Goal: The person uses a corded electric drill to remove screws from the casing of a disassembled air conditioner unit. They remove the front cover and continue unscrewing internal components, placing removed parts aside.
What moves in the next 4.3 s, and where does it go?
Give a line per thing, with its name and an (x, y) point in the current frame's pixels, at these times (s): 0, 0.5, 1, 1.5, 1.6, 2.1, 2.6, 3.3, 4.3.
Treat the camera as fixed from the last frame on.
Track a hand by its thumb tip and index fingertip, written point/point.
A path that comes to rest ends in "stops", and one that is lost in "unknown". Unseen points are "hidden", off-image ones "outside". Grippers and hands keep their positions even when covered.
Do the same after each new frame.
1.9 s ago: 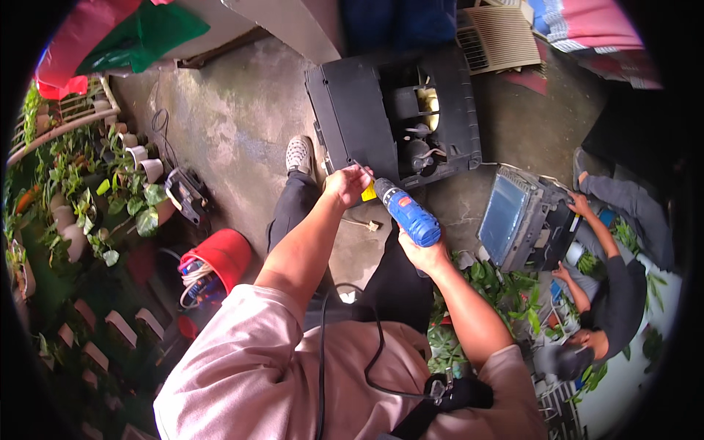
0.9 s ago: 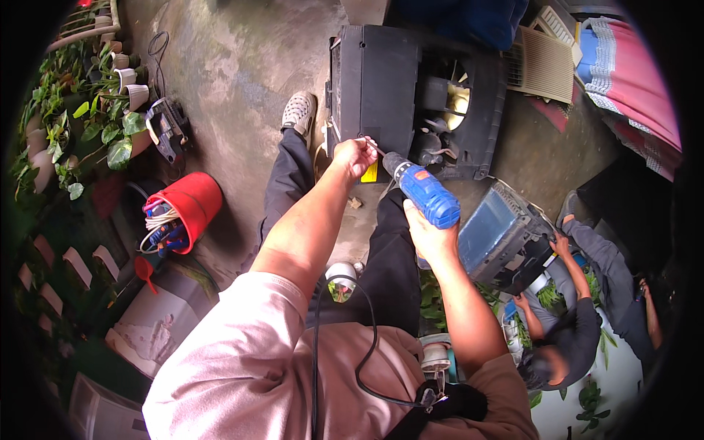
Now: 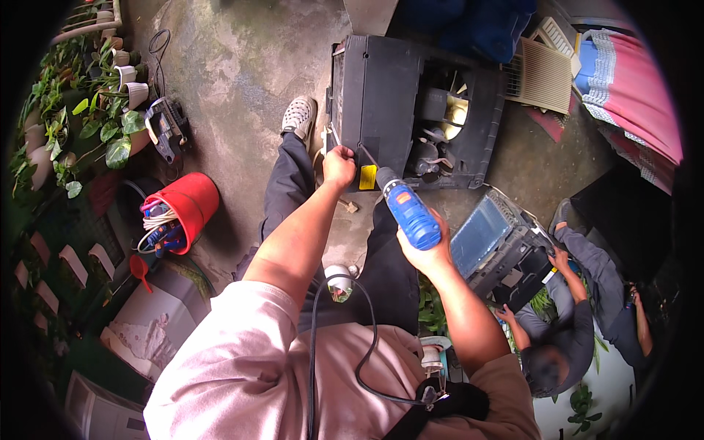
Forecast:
blue drill with long screwdriver bit: (409, 211) (412, 216) (461, 225) (456, 113) (458, 107) (449, 83) (454, 97) (457, 84) (485, 143)
left hand: (349, 161)/(351, 158) (360, 150)/(364, 149) (358, 121)/(365, 123) (369, 68)/(379, 64) (372, 66)/(380, 63) (374, 64)/(378, 63) (375, 66)/(378, 64) (360, 104)/(364, 103) (364, 80)/(375, 87)
right hand: (402, 229)/(412, 217) (404, 236)/(415, 222) (439, 247)/(441, 244) (430, 131)/(432, 125) (433, 128)/(434, 122) (439, 106)/(441, 101) (433, 120)/(433, 117) (443, 109)/(443, 104) (464, 171)/(465, 156)

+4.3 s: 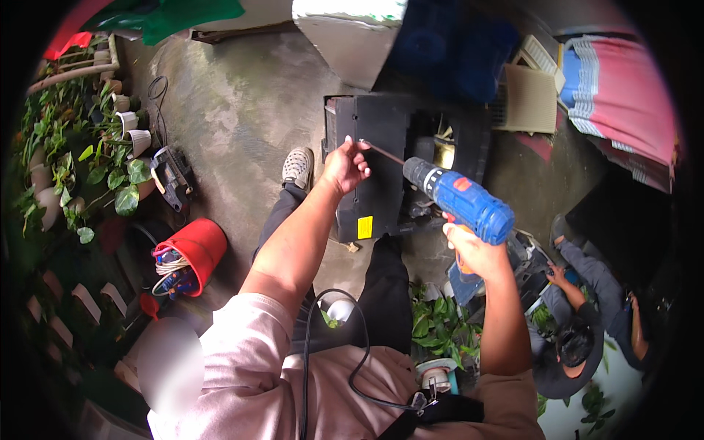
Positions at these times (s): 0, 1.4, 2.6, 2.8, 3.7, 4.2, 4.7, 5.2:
blue drill with long screwdriver bit: (464, 201) (419, 252) (418, 203) (418, 205) (418, 209) (419, 209) (420, 204) (420, 201)
left hand: (355, 139)/(365, 146) (412, 215)/(415, 217) (396, 174)/(408, 181) stops
right hand: (446, 229)/(446, 215) (411, 259)/(419, 251) (413, 214)/(418, 206) (413, 216)/(419, 207) (409, 218)/(417, 214) (410, 218)/(418, 212) (413, 214)/(419, 208) (416, 210)/(421, 203)

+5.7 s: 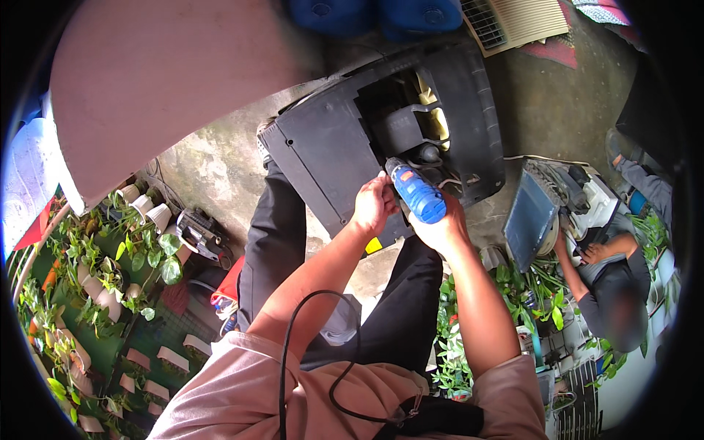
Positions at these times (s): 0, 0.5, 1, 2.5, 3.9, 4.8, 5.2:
blue drill with long screwdriver bit: (417, 192) (416, 196) (438, 229) (387, 269) (484, 300) (276, 382) (310, 391)
left hand: (383, 171)/(393, 181) (382, 190)/(392, 187) (376, 185)/(382, 190) (378, 187)/(383, 193) (279, 315)/(284, 315) (267, 352)/(269, 352) (216, 322)/(216, 320)
right hand: (412, 208)/(420, 199) (413, 214)/(423, 204) (428, 248)/(438, 228) (380, 284)/(402, 266) (471, 318)/(464, 312) (286, 392)/(285, 388) (312, 397)/(311, 394)

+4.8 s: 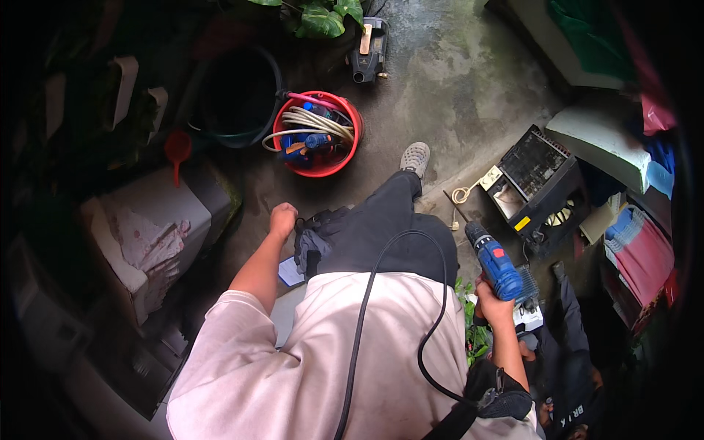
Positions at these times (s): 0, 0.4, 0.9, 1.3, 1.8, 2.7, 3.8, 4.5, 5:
blue drill with long screwdriver bit: (496, 264) (439, 298) (358, 302) (330, 306) (270, 295) (295, 298) (355, 333) (393, 353) (446, 361)
blue drill with orange grip: (309, 143) (309, 143) (309, 143) (309, 143) (312, 165) (305, 152) (482, 321) (481, 376) (499, 381)
left hand: (292, 212)/(295, 214) (313, 120)/(312, 117) (285, 99)/(285, 99) (278, 116)/(278, 116) (308, 159)/(305, 156) (289, 151)/(285, 146) (460, 318)/(463, 306) (471, 381)/(471, 376) (485, 381)/(485, 370)
right hand: (479, 283)/(480, 278) (416, 309)/(419, 305) (338, 306)/(341, 303) (311, 308)/(313, 306) (263, 302)/(266, 303) (285, 305)/(289, 304) (342, 333)/(345, 334) (386, 350)/(384, 348) (441, 361)/(441, 360)

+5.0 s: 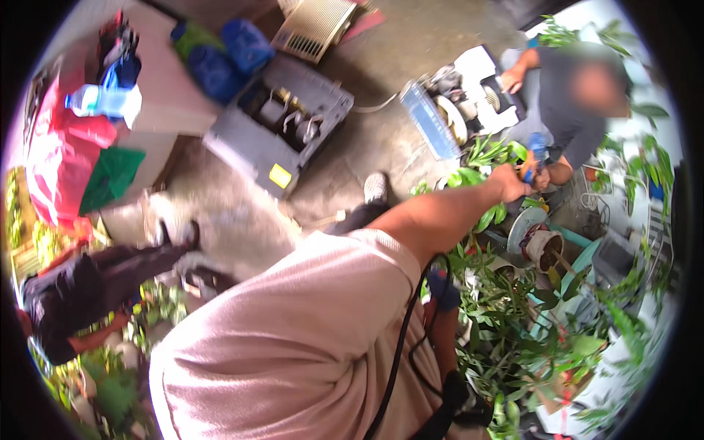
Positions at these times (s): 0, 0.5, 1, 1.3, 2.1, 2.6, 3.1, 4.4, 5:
blue drill with long screwdriver bit: (442, 289) (429, 122) (355, 88) (343, 98) (352, 89) (350, 90) (333, 101) (329, 104) (327, 106)
blue drill with orange grip: (535, 157) (476, 88) stops
left hand: (528, 192)/(512, 187) (345, 145)/(346, 152) (340, 113)/(348, 112) (328, 113)/(333, 110) (330, 109)/(331, 107) (331, 108)/(333, 106) (322, 116)/(326, 114) (323, 138)/(330, 143) (318, 141)/(322, 149)
right hand: (429, 302)/(435, 297) (427, 148)/(428, 146) (361, 98)/(362, 94) (349, 104)/(345, 95) (362, 98)/(357, 89) (358, 98)/(361, 97) (340, 103)/(336, 98) (336, 104)/(339, 104) (336, 107)/(340, 107)

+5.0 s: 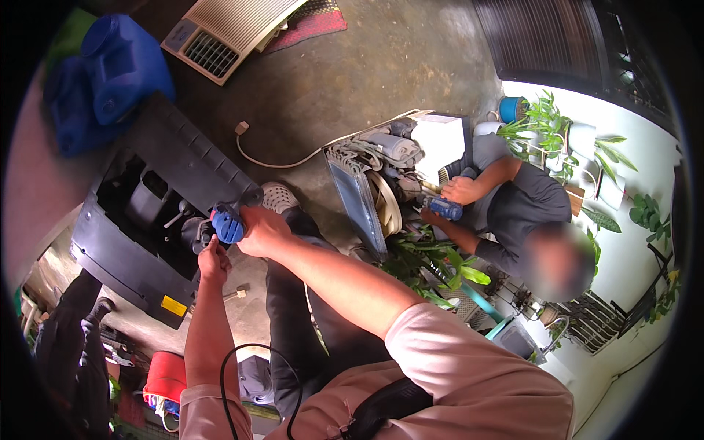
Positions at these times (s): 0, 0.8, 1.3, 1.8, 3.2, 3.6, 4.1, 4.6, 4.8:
blue drill with long screwdriver bit: (227, 223) (227, 235) (243, 217) (267, 210) (146, 182) (103, 147) (100, 155) (93, 172) (89, 181)
left hand: (212, 236)/(219, 251) (214, 241)/(224, 242) (222, 231)/(233, 248) (227, 237)/(237, 244) (151, 276)/(159, 266) (122, 184)/(121, 178) (126, 184)/(120, 182) stops
right hand: (241, 231)/(245, 224) (240, 240)/(246, 230) (246, 229)/(250, 215) (274, 231)/(278, 219) (169, 216)/(160, 207) (123, 155)/(116, 159) (122, 160)/(112, 155) (110, 170)/(99, 176) (102, 176)/(93, 183)

